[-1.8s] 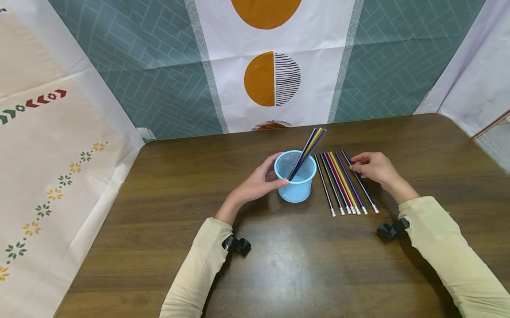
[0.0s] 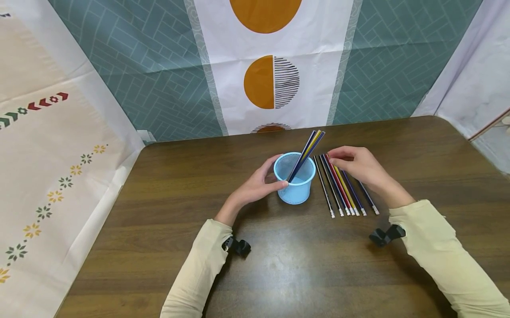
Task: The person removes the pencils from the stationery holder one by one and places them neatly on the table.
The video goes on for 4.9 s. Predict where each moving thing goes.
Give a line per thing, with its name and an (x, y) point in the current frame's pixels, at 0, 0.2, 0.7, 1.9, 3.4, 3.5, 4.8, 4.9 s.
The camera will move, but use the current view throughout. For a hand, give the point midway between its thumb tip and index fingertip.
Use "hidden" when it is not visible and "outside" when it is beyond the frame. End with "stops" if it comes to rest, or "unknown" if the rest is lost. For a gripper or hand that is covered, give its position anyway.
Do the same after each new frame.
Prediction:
dark blue pencil: (302, 155) (302, 155) (302, 155) (302, 155) (322, 145) (324, 143) (334, 125) (335, 126)
right hand: (328, 158) (323, 156) (314, 150) (307, 153) (323, 139) (325, 137) (333, 121) (334, 120)

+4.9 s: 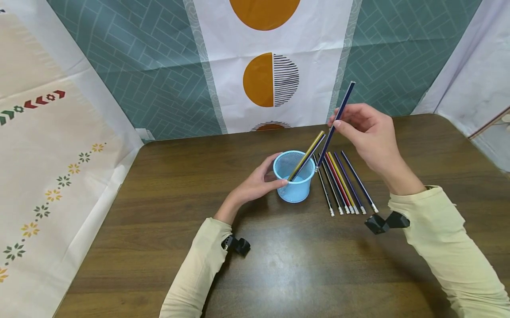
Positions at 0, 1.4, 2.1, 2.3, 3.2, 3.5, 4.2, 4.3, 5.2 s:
dark blue pencil: (335, 125) (341, 145) (350, 151) (353, 153) (364, 164) (365, 168) (373, 178) stops
right hand: (334, 118) (342, 130) (347, 136) (349, 137) (356, 148) (358, 152) (361, 161) (361, 162) (360, 165)

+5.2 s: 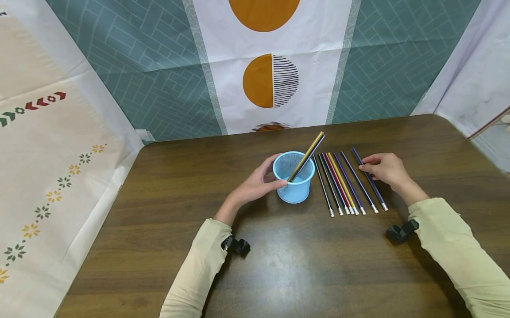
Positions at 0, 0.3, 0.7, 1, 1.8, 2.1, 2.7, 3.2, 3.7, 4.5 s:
right hand: (359, 166) (359, 166) (359, 166) (360, 164) (356, 156) (347, 156) (329, 157) (313, 157) stops

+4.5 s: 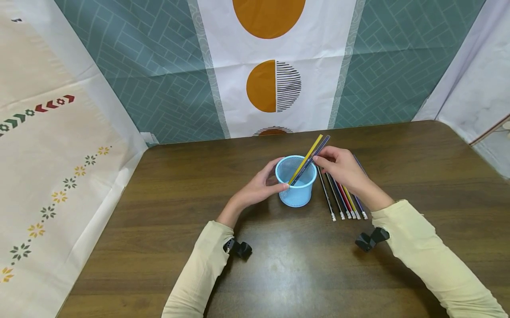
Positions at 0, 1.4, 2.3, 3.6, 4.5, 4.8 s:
dark blue pencil: (310, 163) (324, 148) (336, 131) (352, 151) (368, 162) (375, 164)
right hand: (312, 158) (326, 141) (338, 125) (347, 135) (361, 145) (366, 147)

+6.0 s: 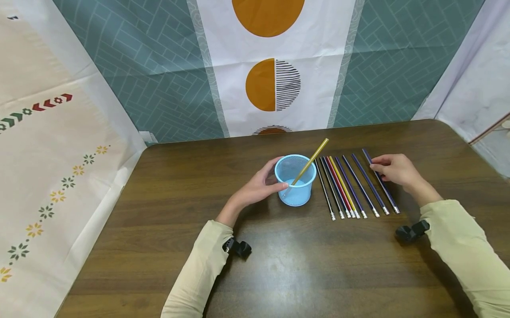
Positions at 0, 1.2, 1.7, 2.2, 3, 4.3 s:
right hand: (369, 164) (368, 167) (370, 163) (358, 158) (319, 160) (312, 154)

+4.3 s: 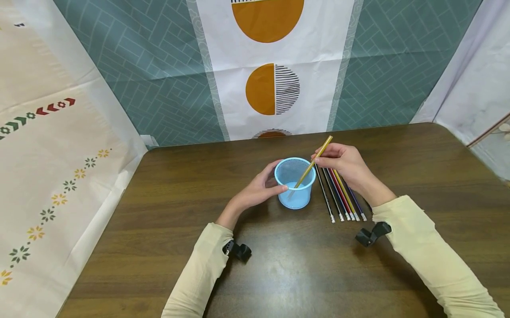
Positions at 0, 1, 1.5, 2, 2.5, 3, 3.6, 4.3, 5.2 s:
yellow pencil: (312, 164) (313, 153) (323, 137) (332, 136) (341, 141) (346, 151) (351, 160) (362, 169) (378, 173)
right hand: (312, 157) (311, 144) (321, 132) (328, 127) (337, 127) (339, 134) (342, 141) (351, 150) (366, 154)

